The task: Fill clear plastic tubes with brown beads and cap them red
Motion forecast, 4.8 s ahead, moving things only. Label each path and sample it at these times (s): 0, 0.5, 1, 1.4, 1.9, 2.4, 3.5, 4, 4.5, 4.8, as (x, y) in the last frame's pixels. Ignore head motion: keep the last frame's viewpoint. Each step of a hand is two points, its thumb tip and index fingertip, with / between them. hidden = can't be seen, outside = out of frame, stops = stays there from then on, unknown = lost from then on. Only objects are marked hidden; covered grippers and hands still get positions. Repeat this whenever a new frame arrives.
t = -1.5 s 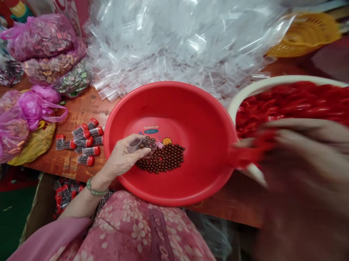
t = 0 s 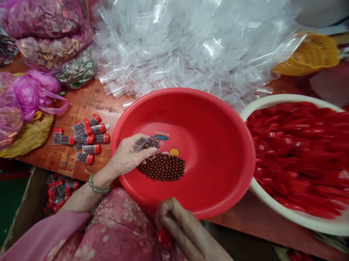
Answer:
clear plastic tube: (153, 143) (155, 146) (159, 149) (158, 146) (153, 142) (154, 143) (155, 141) (159, 141) (164, 139) (194, 121)
clear plastic tube: (141, 144) (142, 147) (144, 148) (142, 147) (140, 145) (141, 145) (146, 143) (150, 142) (145, 136) (151, 145)
red flip cap: (164, 236) (181, 147) (192, 142) (170, 136) (161, 120) (162, 137) (163, 137) (164, 132) (174, 132) (219, 111)
left hand: (161, 149)/(156, 147) (161, 152)/(158, 149) (166, 158)/(160, 154) (168, 156)/(162, 149) (159, 150)/(159, 130) (158, 149)/(161, 133) (160, 146)/(163, 131) (165, 150)/(164, 130) (165, 142)/(166, 133) (166, 151)/(170, 145)
right hand: (165, 210)/(162, 219) (165, 148)/(162, 137) (196, 116)/(188, 121) (166, 125)/(162, 135) (164, 125)/(162, 142) (164, 132)/(182, 152) (169, 137)/(171, 129) (162, 139)/(154, 127) (176, 135)/(179, 113) (189, 125)/(197, 107)

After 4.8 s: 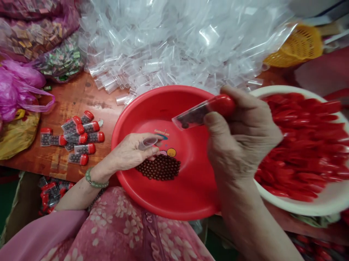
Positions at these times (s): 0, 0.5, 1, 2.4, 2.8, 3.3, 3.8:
clear plastic tube: (194, 116) (178, 129) (163, 134) (167, 135) (172, 142) (175, 138) (167, 129)
clear plastic tube: (148, 143) (146, 140) (145, 136) (153, 138) (158, 144) (139, 136) (140, 140)
red flip cap: (222, 105) (192, 116) (170, 123) (173, 123) (177, 129) (183, 124) (174, 115)
right hand: (189, 121)/(198, 101) (186, 125)/(197, 111) (179, 126)/(175, 120) (160, 145)/(170, 117) (162, 152)/(177, 127) (168, 144)/(208, 113) (153, 142)/(169, 112)

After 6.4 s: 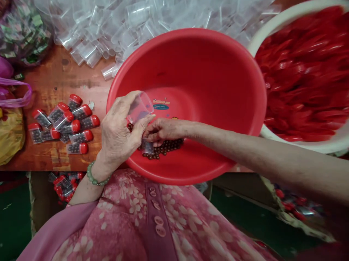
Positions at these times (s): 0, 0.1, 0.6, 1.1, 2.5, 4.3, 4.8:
clear plastic tube: (147, 146) (147, 148) (154, 136) hidden (146, 138) (182, 105) (182, 109)
clear plastic tube: (140, 108) (141, 109) (146, 108) (133, 102) (119, 106) (157, 120) (156, 114)
large red plastic basin: (187, 106) (187, 106) (187, 106) (187, 106) (187, 113) (184, 124) (184, 124)
left hand: (156, 115)/(144, 95) (156, 115)/(145, 96) (155, 115)/(155, 97) (145, 111)/(139, 94) (123, 103)/(117, 104) (192, 115)/(187, 99) (191, 126)/(186, 103)
right hand: (146, 140)/(144, 144) (145, 141)/(144, 144) (154, 130)/(149, 131) (166, 122)/(160, 120) (144, 146)/(132, 139) (248, 113)/(242, 114) (238, 111)/(239, 117)

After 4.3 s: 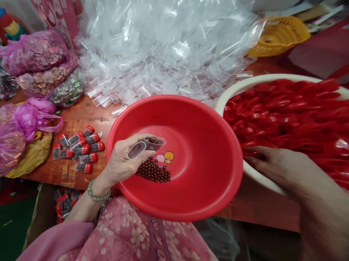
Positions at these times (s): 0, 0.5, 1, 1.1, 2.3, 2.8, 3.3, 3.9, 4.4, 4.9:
clear plastic tube: (153, 143) (152, 145) (151, 149) (152, 153) (144, 152) (142, 152) (139, 149) (153, 154) (157, 148) (167, 153)
clear plastic tube: (137, 150) (136, 147) (137, 152) (137, 156) (132, 154) (131, 152) (126, 150) (138, 154) (142, 145) (151, 148)
red flip cap: hidden hidden (333, 136) (309, 139) (169, 148) (169, 147) (170, 155) (167, 146) (172, 146) (183, 142)
left hand: (158, 150)/(158, 139) (156, 157)/(156, 141) (157, 163)/(159, 149) (159, 164)/(161, 151) (150, 160)/(151, 151) (149, 159)/(149, 149) (145, 157)/(146, 149) (157, 161)/(157, 152) (163, 152)/(163, 144) (176, 155)/(175, 150)
right hand: (245, 155)/(241, 154) (231, 151)/(234, 157) (328, 131)/(317, 135) (293, 135)/(292, 131) (151, 157)/(151, 150) (149, 152)/(151, 150) (147, 164)/(157, 162) (183, 116)/(165, 125) (187, 127)/(175, 127) (188, 127)/(183, 133)

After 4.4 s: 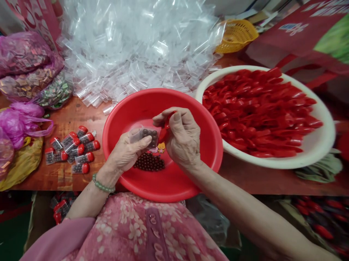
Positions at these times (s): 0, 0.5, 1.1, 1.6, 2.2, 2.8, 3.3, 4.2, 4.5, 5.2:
clear plastic tube: (151, 136) (160, 140) (151, 133) (155, 132) (153, 137) (152, 136) (179, 109) (91, 147) (88, 154) (71, 161)
clear plastic tube: (137, 136) (146, 136) (134, 135) (142, 139) (143, 139) (139, 132) (111, 138) (74, 162) (71, 164) (98, 155)
red flip cap: (164, 133) (173, 128) (162, 132) (163, 124) (157, 130) (153, 126) (190, 97) (86, 138) (81, 146) (72, 155)
left hand: (157, 138)/(156, 132) (168, 139)/(167, 136) (155, 135)/(156, 132) (162, 137)/(160, 135) (162, 137)/(155, 143) (157, 132)/(155, 138) (128, 129)/(129, 123) (79, 153)/(85, 147) (78, 155)/(84, 155) (104, 148)/(90, 130)
right hand: (174, 112)/(164, 116) (175, 114)/(172, 120) (162, 136)/(154, 126) (162, 131)/(161, 122) (152, 142)/(153, 125) (145, 142)/(148, 120) (157, 124)/(175, 95) (87, 157)/(75, 139) (86, 162)/(74, 144) (92, 169)/(89, 153)

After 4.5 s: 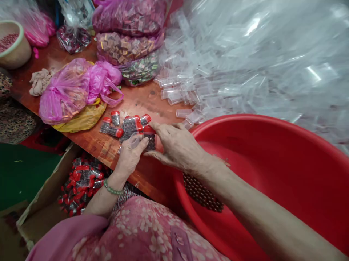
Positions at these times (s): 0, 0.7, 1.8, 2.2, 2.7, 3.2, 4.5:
clear plastic tube: (149, 141) (126, 138) stops
clear plastic tube: (134, 141) (199, 158) (188, 170) (186, 173) (232, 171) (265, 173) (308, 192)
red flip cap: (149, 130) (133, 133) stops
large red plastic basin: (267, 194) (267, 194) (282, 177) (284, 180) (287, 199) stops
left hand: (150, 138)/(149, 140) (202, 152)/(196, 122) (197, 163)/(204, 140) (204, 153)/(201, 140) (232, 182)/(239, 146) (265, 184)/(275, 176) (348, 223)/(322, 194)
right hand: (146, 148)/(148, 123) (191, 171)/(194, 151) (199, 179)/(193, 181) (186, 181)/(179, 167) (234, 185)/(218, 168) outside outside

